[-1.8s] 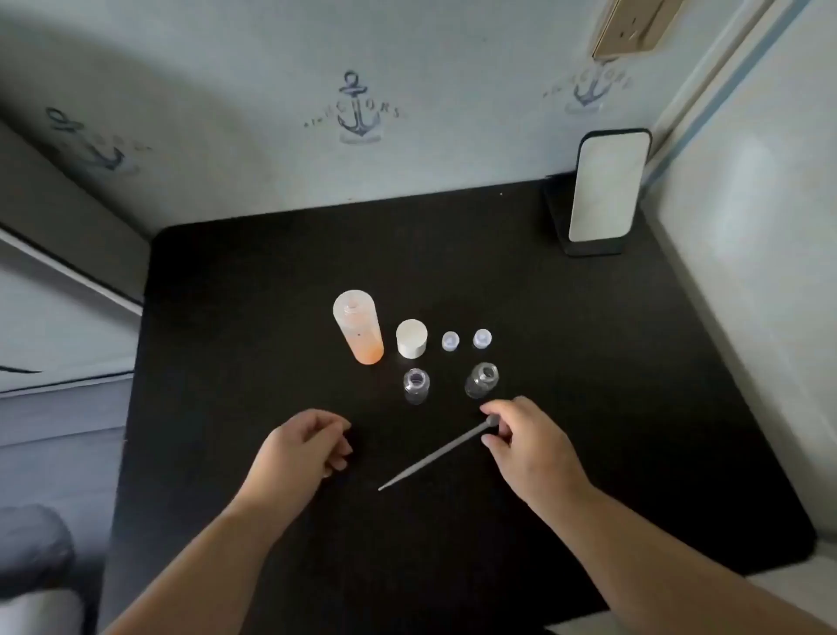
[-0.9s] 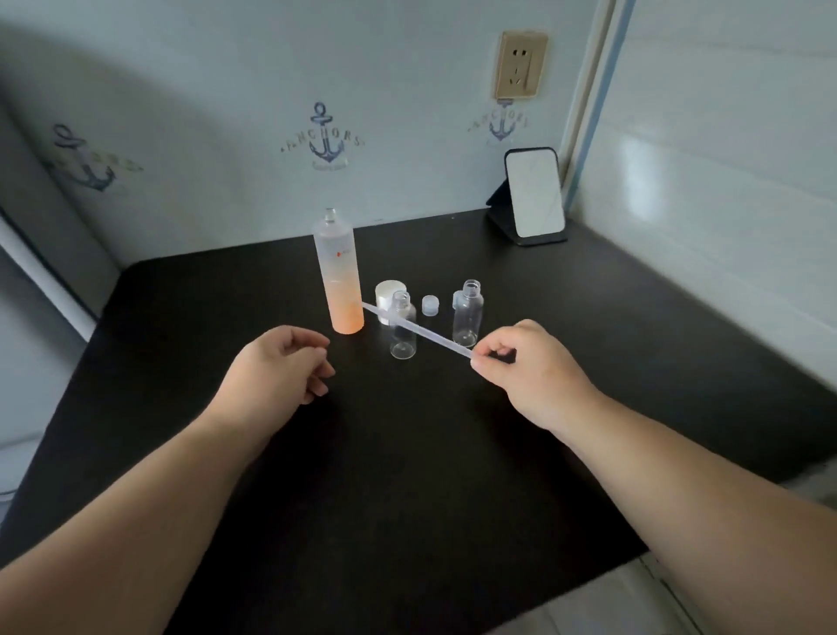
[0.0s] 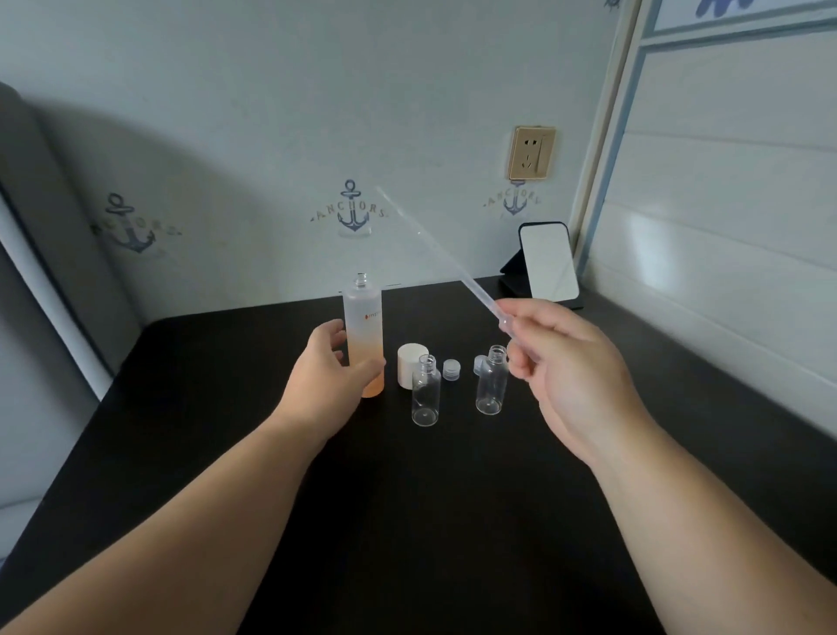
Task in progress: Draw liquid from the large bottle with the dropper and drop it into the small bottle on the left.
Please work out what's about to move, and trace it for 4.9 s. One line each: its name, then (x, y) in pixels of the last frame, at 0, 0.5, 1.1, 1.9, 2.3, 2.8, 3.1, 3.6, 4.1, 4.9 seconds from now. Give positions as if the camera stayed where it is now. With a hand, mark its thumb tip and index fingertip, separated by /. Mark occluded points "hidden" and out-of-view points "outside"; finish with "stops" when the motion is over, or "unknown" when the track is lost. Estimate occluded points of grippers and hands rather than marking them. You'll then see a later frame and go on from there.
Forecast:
clear plastic dropper: (458, 271) (468, 253) (481, 290) (496, 299) (483, 306) (436, 325) (445, 321) (403, 342) (424, 335) (501, 291)
tall frosted orange bottle: (365, 338) (358, 345) (353, 358) (359, 356) (367, 360) (379, 360) (381, 360) (385, 359) (388, 359) (375, 351)
left hand: (378, 355)/(338, 317) (373, 345)/(353, 325) (371, 362)/(354, 338) (373, 370)/(361, 330) (376, 377)/(368, 334) (386, 378)/(382, 333) (389, 377)/(381, 330) (393, 375)/(384, 329) (396, 375)/(386, 327) (386, 370)/(376, 327)
right hand: (508, 319)/(489, 305) (536, 264)/(546, 256) (571, 279)/(557, 276) (564, 278)/(563, 283) (552, 278)/(549, 284) (497, 289)/(493, 293) (513, 286)/(500, 285) (517, 301)/(514, 274) (481, 299)/(479, 289) (589, 263)/(573, 261)

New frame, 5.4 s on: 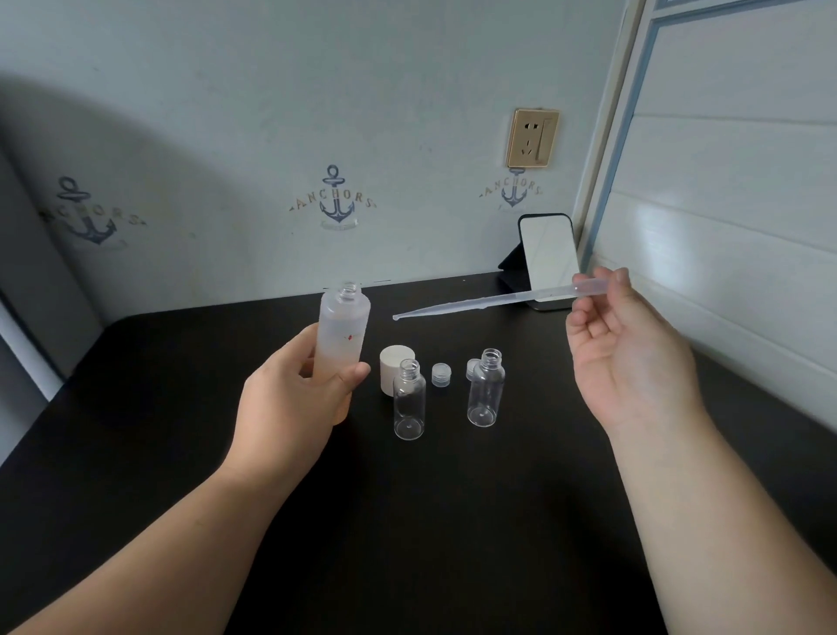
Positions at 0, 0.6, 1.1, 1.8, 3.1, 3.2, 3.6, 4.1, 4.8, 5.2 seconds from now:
clear plastic dropper: (507, 299) (520, 323) (522, 323) (523, 328) (503, 348) (513, 341) (512, 323) (499, 320) (490, 289) (507, 297)
tall frosted orange bottle: (337, 354) (329, 352) (329, 349) (329, 349) (329, 349) (329, 349) (329, 349) (329, 349) (347, 353) (358, 356)
small clear bottle: (409, 401) (409, 401) (410, 401) (402, 406) (402, 413) (401, 413) (410, 432) stops
left hand: (361, 361)/(343, 331) (357, 355)/(313, 319) (413, 400)/(388, 364) (418, 420)/(409, 381) (423, 429)/(404, 378) (422, 428)/(403, 378) (428, 452)/(413, 397) (331, 359)/(289, 324) (371, 370)/(358, 343) (378, 378)/(373, 339)
right hand: (611, 275)/(590, 274) (610, 288)/(594, 288) (611, 285)/(593, 279) (597, 289)/(590, 279) (585, 303)/(585, 294) (594, 300)/(586, 287) (594, 302)/(584, 299) (577, 303)/(571, 302) (597, 289)/(587, 289) (601, 285)/(597, 287)

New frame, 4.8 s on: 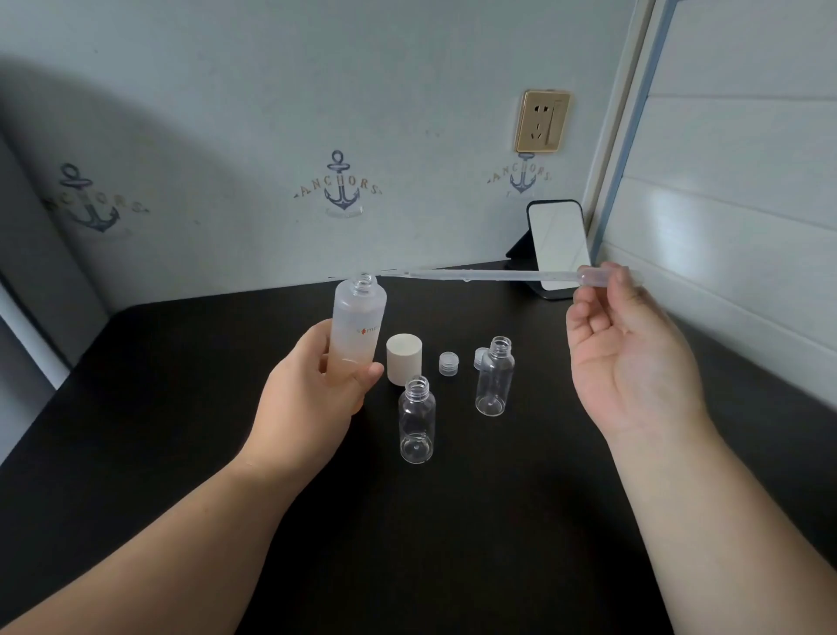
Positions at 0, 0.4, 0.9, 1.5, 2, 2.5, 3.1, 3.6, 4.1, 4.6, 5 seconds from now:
clear plastic dropper: (500, 275) (518, 282) (523, 265) (467, 254) (441, 277) (418, 298) (506, 260) (533, 272) (535, 311) (526, 323) (527, 323)
tall frosted orange bottle: (354, 340) (365, 343) (369, 348) (373, 348) (377, 347) (373, 346) (363, 343) (355, 337) (344, 341) stops
left hand: (378, 358)/(365, 330) (385, 366)/(380, 326) (382, 372)/(385, 332) (379, 375)/(380, 336) (382, 374)/(380, 335) (385, 374)/(389, 337) (373, 370)/(366, 322) (376, 363)/(365, 327) (373, 355)/(338, 321) (336, 402)/(347, 353) (422, 448)/(428, 411)
right hand: (612, 273)/(602, 274) (617, 270)/(612, 272) (609, 233)/(599, 236) (530, 187)/(535, 196) (500, 207)/(511, 214) (473, 237)/(475, 242) (585, 226)/(577, 224) (626, 256)/(612, 257) (611, 275)/(598, 272) stops

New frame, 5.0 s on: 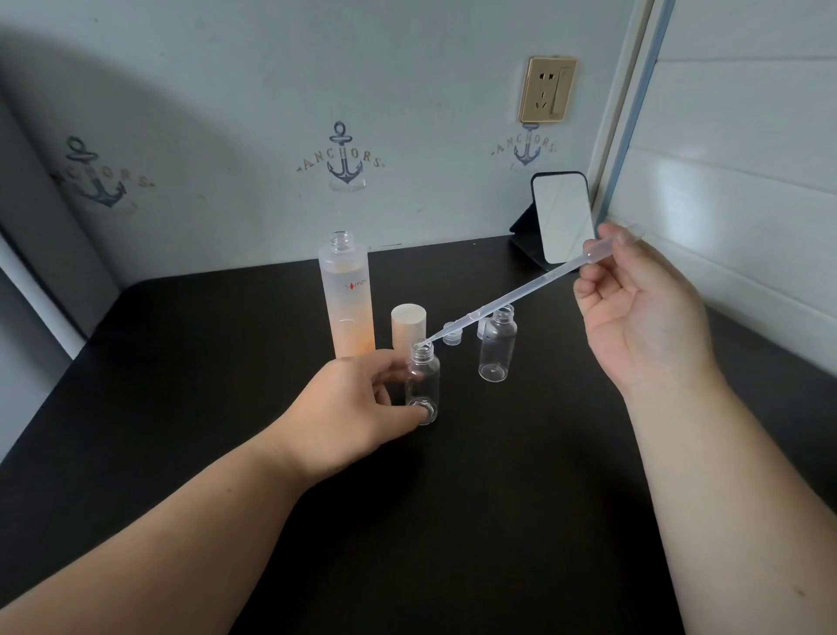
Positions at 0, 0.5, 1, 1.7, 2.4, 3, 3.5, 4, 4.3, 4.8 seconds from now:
clear plastic dropper: (528, 288) (536, 283) (527, 294) (522, 306) (536, 289) (532, 277) (509, 273) (524, 247) (524, 256) (489, 274)
tall frosted orange bottle: (349, 309) (349, 309) (349, 309) (349, 309) (349, 309) (349, 309) (349, 308) (371, 307) (373, 314) (384, 324)
left hand: (425, 409)/(431, 373) (429, 401)/(427, 368) (428, 404)/(434, 377) (427, 408)/(433, 376) (433, 406)/(430, 371) (372, 361)/(385, 333) (375, 318)/(349, 294) (388, 332)/(387, 299) (385, 337)/(386, 299) (385, 348)/(385, 302)
right hand: (610, 241)/(598, 235) (620, 234)/(605, 219) (602, 242)/(593, 239) (599, 252)/(591, 246) (619, 242)/(608, 239) (610, 243)/(596, 244) (600, 247)/(585, 245) (618, 235)/(599, 238) (612, 242)/(605, 241) (567, 251)/(564, 245)

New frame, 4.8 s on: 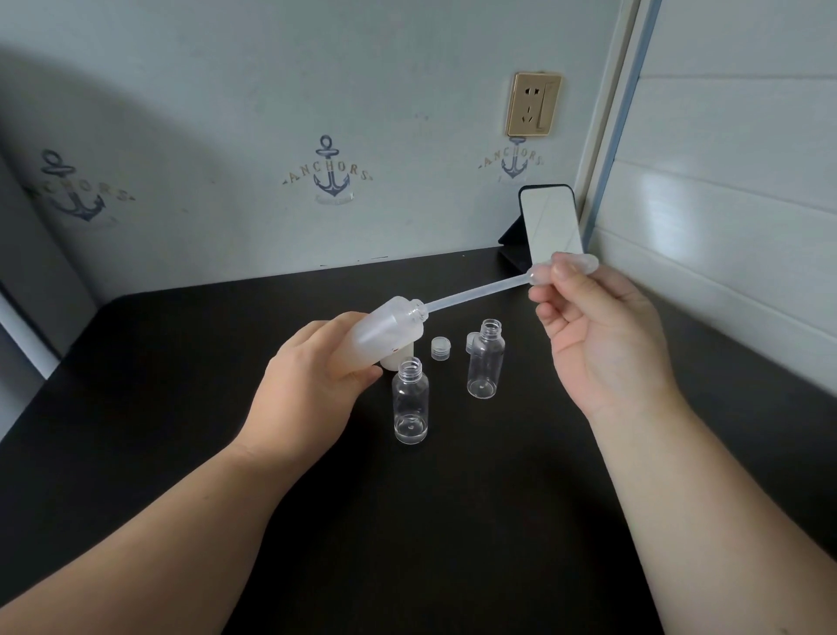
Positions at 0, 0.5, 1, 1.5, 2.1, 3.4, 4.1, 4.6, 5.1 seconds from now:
clear plastic dropper: (476, 292) (430, 320) (478, 291) (519, 274) (514, 309) (510, 308) (509, 320) (517, 308) (520, 305)
tall frosted orange bottle: (370, 342) (376, 345) (366, 342) (345, 326) (335, 328) stops
left hand: (371, 366)/(371, 319) (375, 370)/(373, 316) (367, 367)/(362, 315) (363, 350)/(354, 311) (368, 344)/(328, 306) (420, 411)/(407, 392) (422, 415)/(412, 391) (420, 415)/(408, 391) (400, 380)/(390, 356)
right hand: (554, 268)/(551, 263) (508, 293)/(497, 286) (561, 270)/(551, 258) (606, 259)/(590, 253) (594, 262)/(584, 258) (590, 263)/(576, 254) (584, 272)/(583, 273) (596, 265)/(582, 255) (601, 264)/(586, 257)

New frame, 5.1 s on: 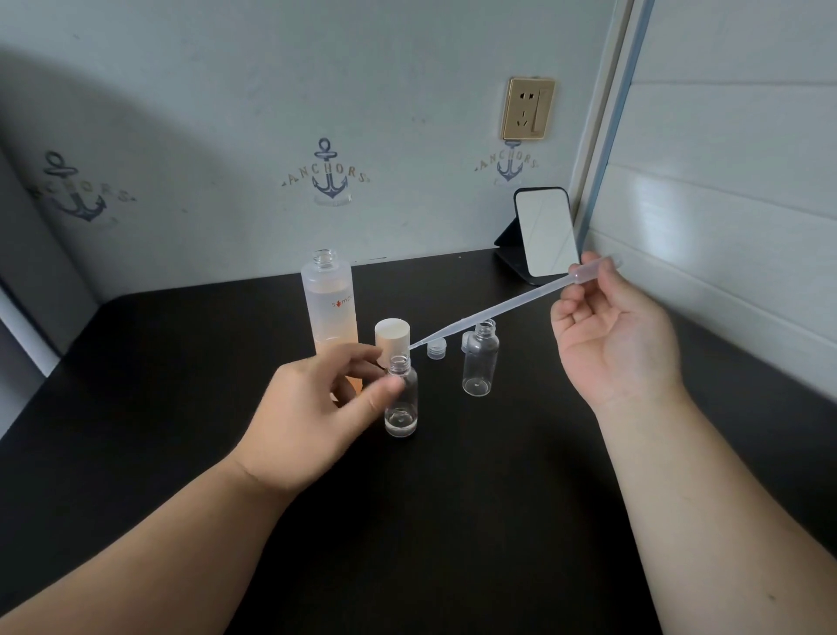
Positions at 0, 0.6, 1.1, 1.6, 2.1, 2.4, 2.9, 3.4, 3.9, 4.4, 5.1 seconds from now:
clear plastic dropper: (513, 304) (492, 279) (503, 268) (488, 292) (437, 313) (426, 315) (486, 284) (514, 276) (507, 305) stops
tall frosted orange bottle: (332, 323) (333, 326) (353, 329) (360, 338) (369, 340) (369, 340) (358, 334) (332, 316) stops
left hand: (395, 375)/(386, 353) (358, 343)/(334, 321) (366, 356)/(354, 319) (357, 363)/(353, 315) (364, 366)/(357, 314) (364, 366)/(355, 312) (355, 359)/(347, 310) (353, 340)/(334, 319) (360, 341)/(320, 310) (337, 337)/(313, 301) (418, 413)/(406, 375)
right hand: (591, 263)/(577, 257) (577, 264)/(567, 259) (587, 260)/(576, 253) (565, 272)/(568, 267) (511, 289)/(507, 278) (503, 293)/(492, 284) (569, 265)/(561, 257) (597, 264)/(583, 260) (580, 267)/(570, 262) stops

